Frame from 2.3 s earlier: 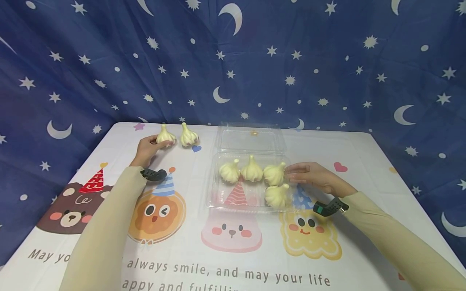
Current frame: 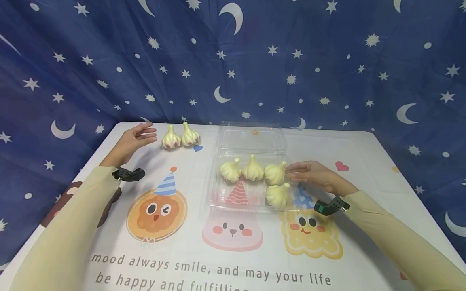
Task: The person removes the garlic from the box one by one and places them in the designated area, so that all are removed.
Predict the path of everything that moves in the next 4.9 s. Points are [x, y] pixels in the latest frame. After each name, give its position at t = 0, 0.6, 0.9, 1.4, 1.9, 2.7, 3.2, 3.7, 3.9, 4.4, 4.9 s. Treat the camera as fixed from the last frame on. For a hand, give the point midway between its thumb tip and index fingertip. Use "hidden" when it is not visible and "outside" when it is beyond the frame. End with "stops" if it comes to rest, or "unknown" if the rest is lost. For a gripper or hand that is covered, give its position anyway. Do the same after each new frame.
left hand: [155, 130] [191, 136] [222, 149] [259, 173] [270, 184] [274, 192] [275, 195] [277, 197] [276, 197] [274, 199] [274, 194]

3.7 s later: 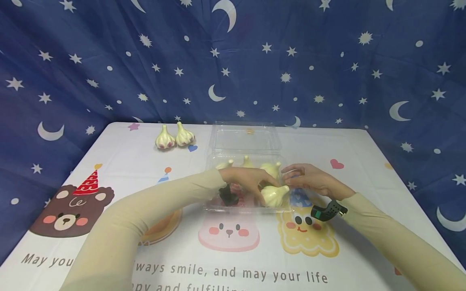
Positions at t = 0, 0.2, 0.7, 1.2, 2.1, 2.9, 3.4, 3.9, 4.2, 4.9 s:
pale garlic bulb: [274, 196] [273, 196] [271, 196] [271, 191] [258, 163] [203, 128] [165, 126] [136, 128] [126, 131] [128, 138]
left hand: [272, 196] [272, 197] [269, 198] [270, 193] [257, 164] [202, 130] [166, 127] [135, 129] [126, 132] [129, 139]

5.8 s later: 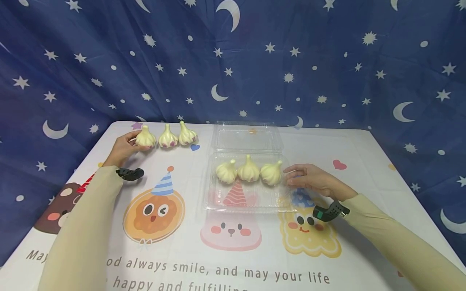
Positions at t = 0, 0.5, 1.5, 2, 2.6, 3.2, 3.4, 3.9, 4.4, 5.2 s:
left hand: [146, 138] [148, 142] [144, 143] [129, 135] [132, 132] [165, 136] [180, 141] [214, 155] [226, 160] [230, 169]

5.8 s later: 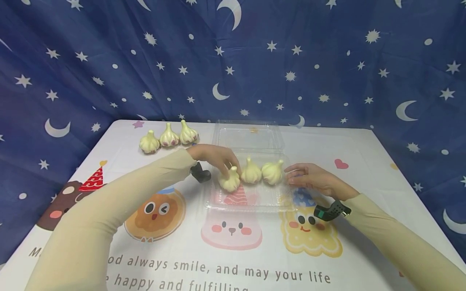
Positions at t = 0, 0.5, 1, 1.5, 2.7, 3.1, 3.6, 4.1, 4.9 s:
pale garlic bulb: [230, 180] [228, 184] [232, 191] [236, 194] [244, 195] [245, 195] [245, 193] [245, 192] [241, 177]
left hand: [231, 176] [229, 182] [233, 186] [236, 190] [243, 192] [245, 193] [245, 194] [244, 193] [240, 176]

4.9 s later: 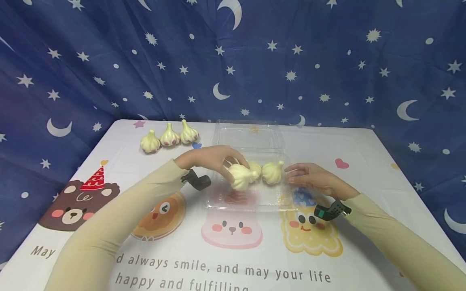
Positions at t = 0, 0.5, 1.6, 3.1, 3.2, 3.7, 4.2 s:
pale garlic bulb: [241, 176] [231, 162] [194, 142] stops
left hand: [240, 176] [231, 161] [192, 139] [189, 141] stops

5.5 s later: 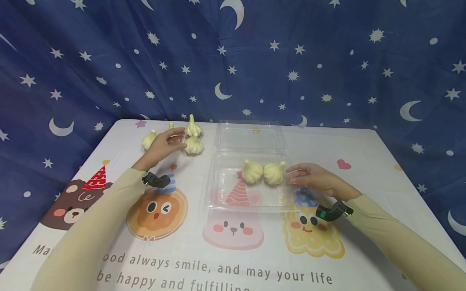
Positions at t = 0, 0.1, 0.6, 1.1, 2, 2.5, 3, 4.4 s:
pale garlic bulb: [252, 171] [252, 171] [252, 171] [252, 171] [252, 171] [252, 171] [252, 172] [254, 181]
left hand: [184, 137] [183, 136] [189, 136] [212, 149] [238, 156] [244, 159] [249, 164] [251, 177]

